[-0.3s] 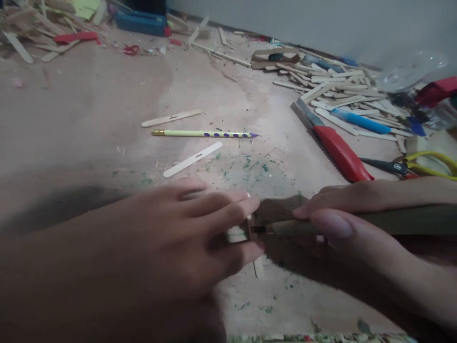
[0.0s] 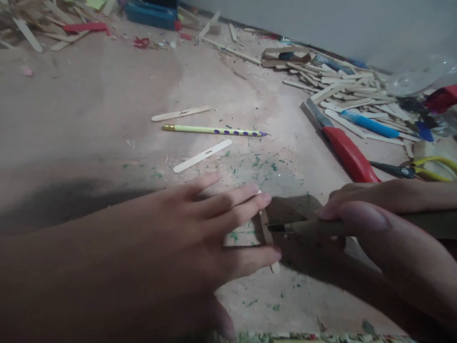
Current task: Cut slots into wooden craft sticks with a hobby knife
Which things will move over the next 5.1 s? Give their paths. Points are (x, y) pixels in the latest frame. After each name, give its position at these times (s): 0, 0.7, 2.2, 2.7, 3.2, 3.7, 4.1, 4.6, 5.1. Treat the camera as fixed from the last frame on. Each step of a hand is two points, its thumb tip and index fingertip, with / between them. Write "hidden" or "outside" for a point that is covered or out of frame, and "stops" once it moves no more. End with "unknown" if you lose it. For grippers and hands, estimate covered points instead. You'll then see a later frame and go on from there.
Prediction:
olive-green hobby knife: (364, 226) (352, 232) (356, 224) (354, 216) (352, 208) (350, 200) (352, 212) (354, 205) (356, 211)
left hand: (234, 317)/(278, 247) (245, 336)/(279, 244) (235, 313)/(275, 252) (239, 326)/(277, 246) (237, 322)/(269, 246) (231, 319)/(283, 248) (237, 326)/(283, 245) stops
right hand: (336, 201)/(305, 228) (324, 206)/(298, 234) (324, 215)/(319, 214) unknown

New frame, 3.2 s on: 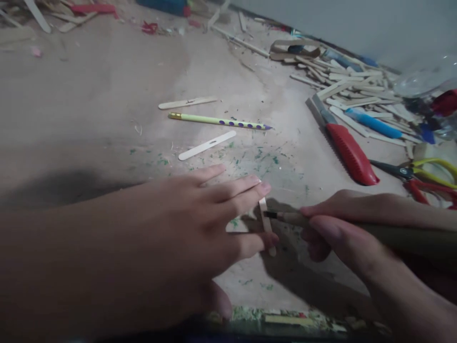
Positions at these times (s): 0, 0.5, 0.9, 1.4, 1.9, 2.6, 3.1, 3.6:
wooden craft stick: (266, 216) (266, 218) (268, 219) (267, 218) (267, 217) (266, 218) (251, 217) (260, 219)
olive-green hobby knife: (346, 197) (344, 190) (345, 201) (347, 194) (348, 199) (347, 193) (354, 190) (361, 187)
left hand: (232, 300)/(266, 234) (227, 298)/(278, 236) (231, 304)/(279, 233) (231, 308)/(279, 232) (233, 306)/(279, 232) (232, 303)/(277, 234) (226, 292)/(237, 249) (234, 210)/(230, 218)

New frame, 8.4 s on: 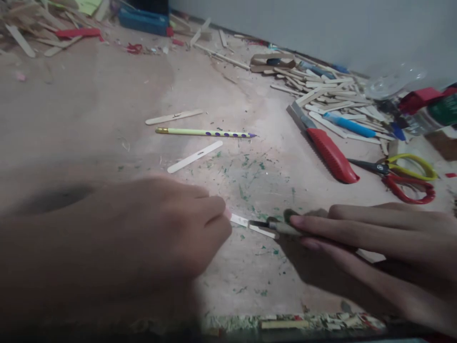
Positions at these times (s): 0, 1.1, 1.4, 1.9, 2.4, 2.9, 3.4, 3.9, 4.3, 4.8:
wooden craft stick: (246, 223) (246, 218) (247, 218) (246, 218) (252, 214) (249, 219) stops
olive-green hobby knife: (311, 236) (305, 225) (304, 222) (303, 223) (300, 202) (300, 210) (305, 217) (299, 220) stops
left hand: (196, 228)/(191, 249) (232, 212)/(229, 214) (226, 199)/(223, 217) (218, 198)/(216, 222) (229, 193)/(224, 215) (224, 196)/(221, 221) (218, 197)/(220, 224) (219, 196)/(220, 222) (223, 199)/(219, 224) (222, 197)/(216, 224)

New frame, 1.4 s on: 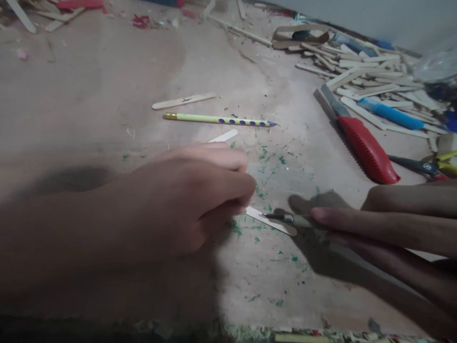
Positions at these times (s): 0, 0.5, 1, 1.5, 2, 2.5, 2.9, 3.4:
olive-green hobby knife: (332, 227) (330, 228) (324, 202) (326, 212) (329, 220) (326, 224) (324, 221) (323, 219)
left hand: (238, 194)/(233, 215) (229, 193)/(226, 220) (242, 188)/(234, 211) (237, 191)/(231, 218) (229, 192)/(231, 222) (230, 191)/(231, 220) (235, 194)/(230, 222) (233, 193)/(226, 221)
right hand: (346, 254)/(304, 221) (343, 249)/(293, 219) (323, 197)/(305, 186) (335, 203)/(308, 202) (336, 259)/(323, 219) (346, 229)/(304, 207) (335, 221)/(306, 209) (317, 218)/(297, 207)

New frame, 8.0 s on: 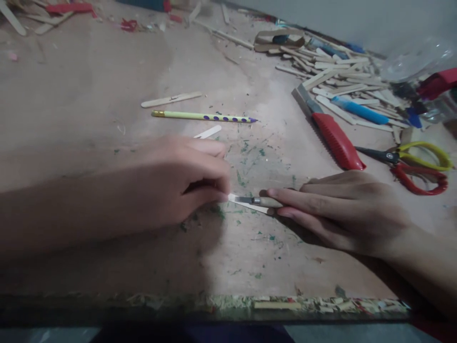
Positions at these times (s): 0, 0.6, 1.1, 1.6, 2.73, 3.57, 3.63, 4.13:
wooden craft stick: (239, 201) (241, 202) (240, 214) (242, 216) (242, 216) (244, 214) (244, 214) (243, 198)
olive-green hobby knife: (286, 204) (298, 194) (305, 205) (297, 215) (293, 217) (293, 209) (293, 211) (301, 193)
left hand: (219, 180)/(216, 205) (219, 184)/(214, 208) (222, 189)/(217, 218) (224, 191)/(217, 219) (212, 199)/(198, 232) (221, 193)/(209, 226) (221, 191)/(211, 225) (225, 177)/(216, 205)
right hand: (279, 206)/(259, 200) (292, 196)/(270, 188) (319, 207)/(277, 205) (312, 212)/(273, 212) (312, 218)/(276, 215) (301, 209)/(263, 203) (301, 214)/(261, 205) (300, 194)/(279, 185)

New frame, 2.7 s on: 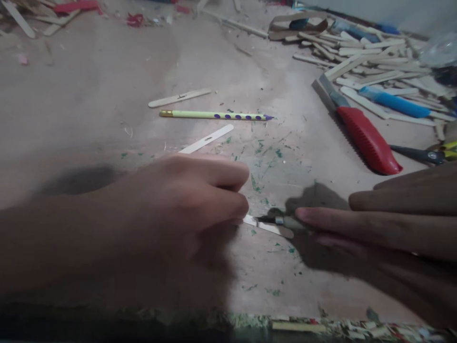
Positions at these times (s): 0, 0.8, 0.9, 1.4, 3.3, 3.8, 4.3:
wooden craft stick: (258, 224) (260, 222) (260, 222) (259, 204) stops
olive-green hobby knife: (320, 229) (319, 219) (319, 221) (328, 200) (322, 216) (324, 217) (327, 219)
left hand: (224, 204)/(208, 240) (235, 199)/(220, 233) (234, 197)/(222, 231) (239, 182)/(227, 210) (228, 184)/(226, 219) (223, 184)/(220, 219) (223, 188)/(218, 221)
right hand: (345, 232)/(298, 224) (327, 218)/(283, 212) (327, 224)/(281, 213) (325, 200)/(300, 189) (330, 214)/(293, 205) unknown

